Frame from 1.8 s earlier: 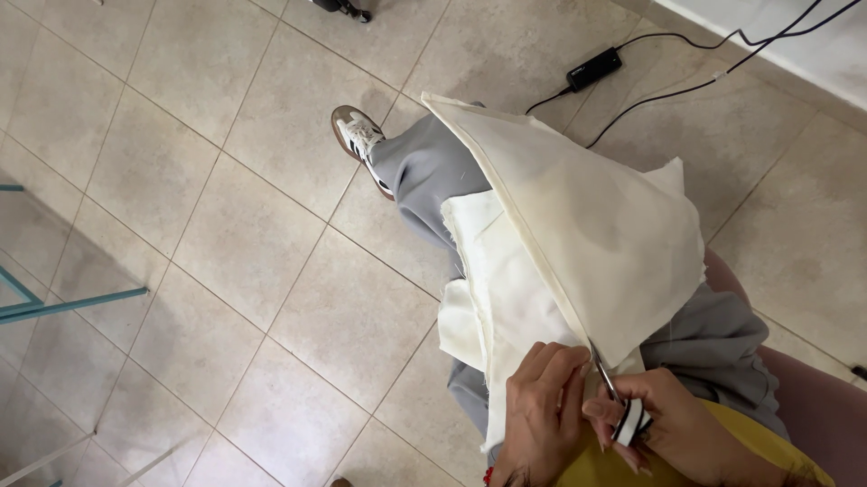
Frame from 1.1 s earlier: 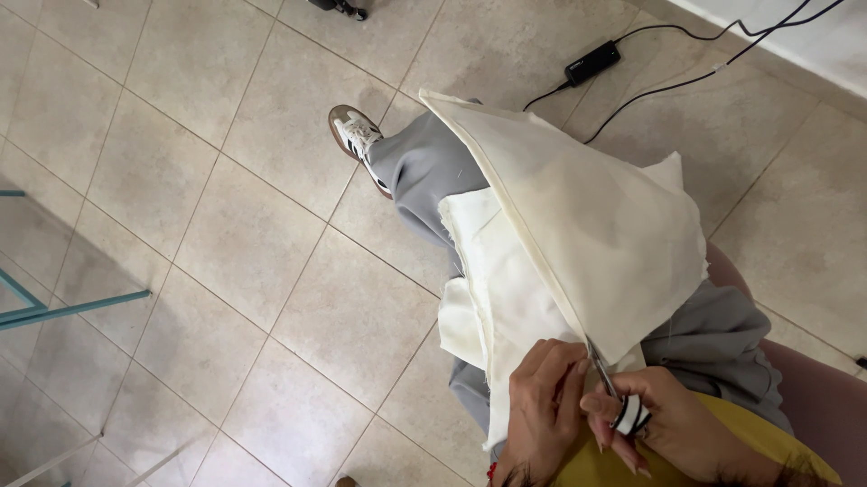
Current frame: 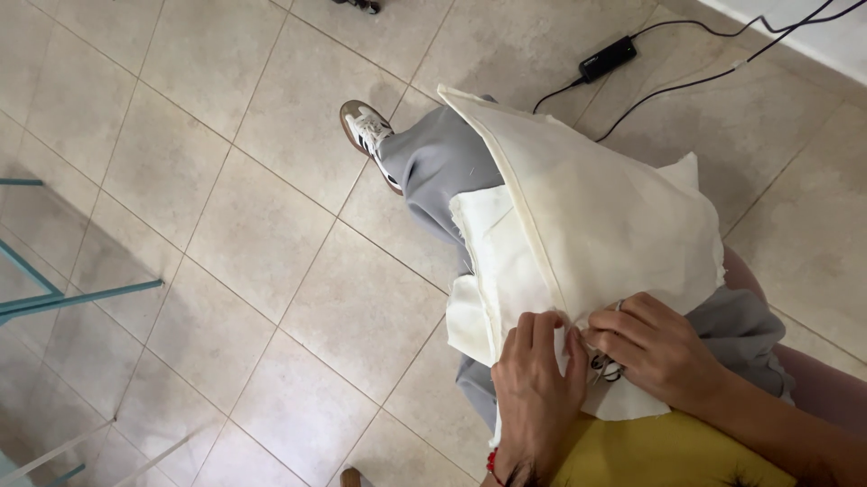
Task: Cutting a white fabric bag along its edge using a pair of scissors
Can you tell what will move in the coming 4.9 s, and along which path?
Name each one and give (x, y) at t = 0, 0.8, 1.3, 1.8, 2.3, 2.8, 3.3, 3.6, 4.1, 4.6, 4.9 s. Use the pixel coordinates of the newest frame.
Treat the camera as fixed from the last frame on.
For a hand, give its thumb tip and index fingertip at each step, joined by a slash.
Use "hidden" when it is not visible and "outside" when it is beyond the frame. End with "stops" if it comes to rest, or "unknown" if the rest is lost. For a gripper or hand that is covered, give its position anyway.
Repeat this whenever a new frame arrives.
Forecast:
white fabric bag: (596, 238) (581, 253) (543, 217) (525, 205) (532, 214) (533, 215) (534, 216) (535, 215) (537, 216) stops
scissors with black and white handles: (604, 365) (468, 102) (376, 152) (656, 392) (605, 365) (605, 368) (605, 368) (605, 368) (602, 370) (613, 372) (609, 373)
left hand: (568, 329)/(564, 331) (552, 337)/(552, 353) (549, 297)/(551, 309) (554, 312)/(556, 314) (554, 328)/(563, 333) (555, 332)/(564, 336) (556, 335)/(565, 340) (556, 334)/(566, 345) (557, 337)/(565, 344) (561, 342)/(570, 351) (564, 346)/(573, 353)
right hand: (586, 333)/(595, 339) (449, 113)/(466, 99) (397, 172)/(363, 144) (629, 435)/(577, 358) (594, 387)/(601, 405) (615, 395)/(607, 404) (600, 392)/(604, 407) (588, 387)/(603, 407) (613, 391)/(609, 406) (611, 399)/(613, 414) (619, 400)/(611, 417)

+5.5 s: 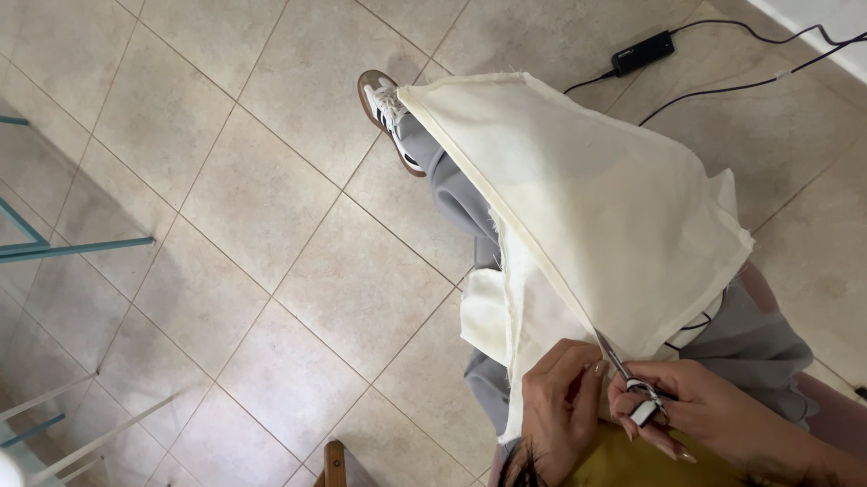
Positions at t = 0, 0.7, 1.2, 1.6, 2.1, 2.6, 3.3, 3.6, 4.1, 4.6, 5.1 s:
scissors with black and white handles: (630, 381) (635, 379) (628, 375) (627, 372) (628, 369) (607, 346) (608, 365) (612, 365) (623, 365) (623, 373) (624, 376)
left hand: (600, 361)/(609, 369) (600, 367)/(607, 378) (597, 369)/(606, 380) (595, 372)/(608, 380) (599, 374)/(611, 383) (568, 314)/(568, 288) (582, 319)/(584, 340) (586, 323)/(592, 331) (599, 329)/(610, 335) (602, 334)/(615, 330) (605, 335)/(616, 332)
right hand: (633, 406)/(628, 426) (623, 397)/(631, 425) (608, 391)/(627, 419) (621, 393)/(624, 409) (629, 392)/(620, 404) (630, 372)/(596, 378) (610, 384)/(603, 393) (633, 390)/(601, 396) (621, 382)/(605, 397) (647, 399)/(609, 404) (649, 410)/(615, 412)

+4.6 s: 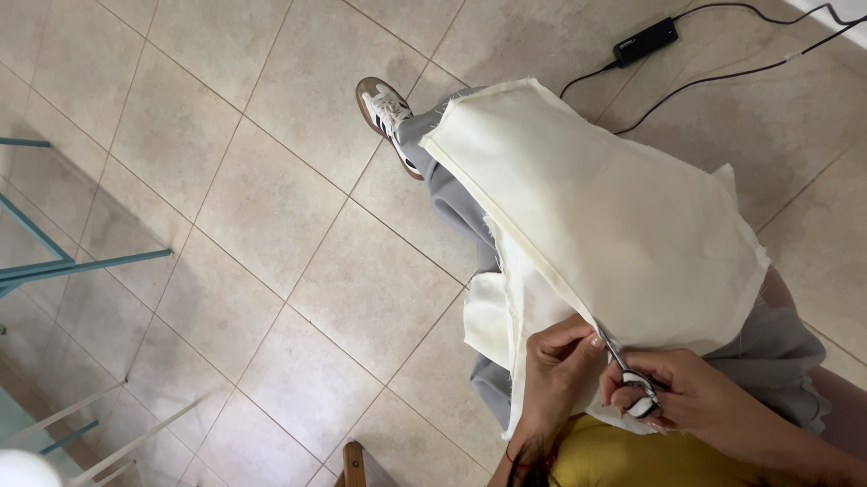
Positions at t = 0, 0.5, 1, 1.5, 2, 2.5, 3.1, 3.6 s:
scissors with black and white handles: (627, 375) (629, 378) (639, 378) (632, 366) (631, 357) (628, 352) (617, 352) (619, 353)
left hand: (602, 337)/(615, 332) (605, 338)/(616, 334) (607, 337)/(617, 339) (609, 339)/(617, 339) (611, 339)/(620, 338) (603, 335)/(614, 334) (582, 304)/(589, 325) (586, 308)/(598, 312)
right hand: (653, 401)/(613, 406) (655, 412)/(620, 414) (619, 390)/(624, 419) (614, 386)/(619, 405) (662, 393)/(624, 395) (614, 368)/(616, 389) (629, 372)/(601, 384) (609, 376)/(607, 383)

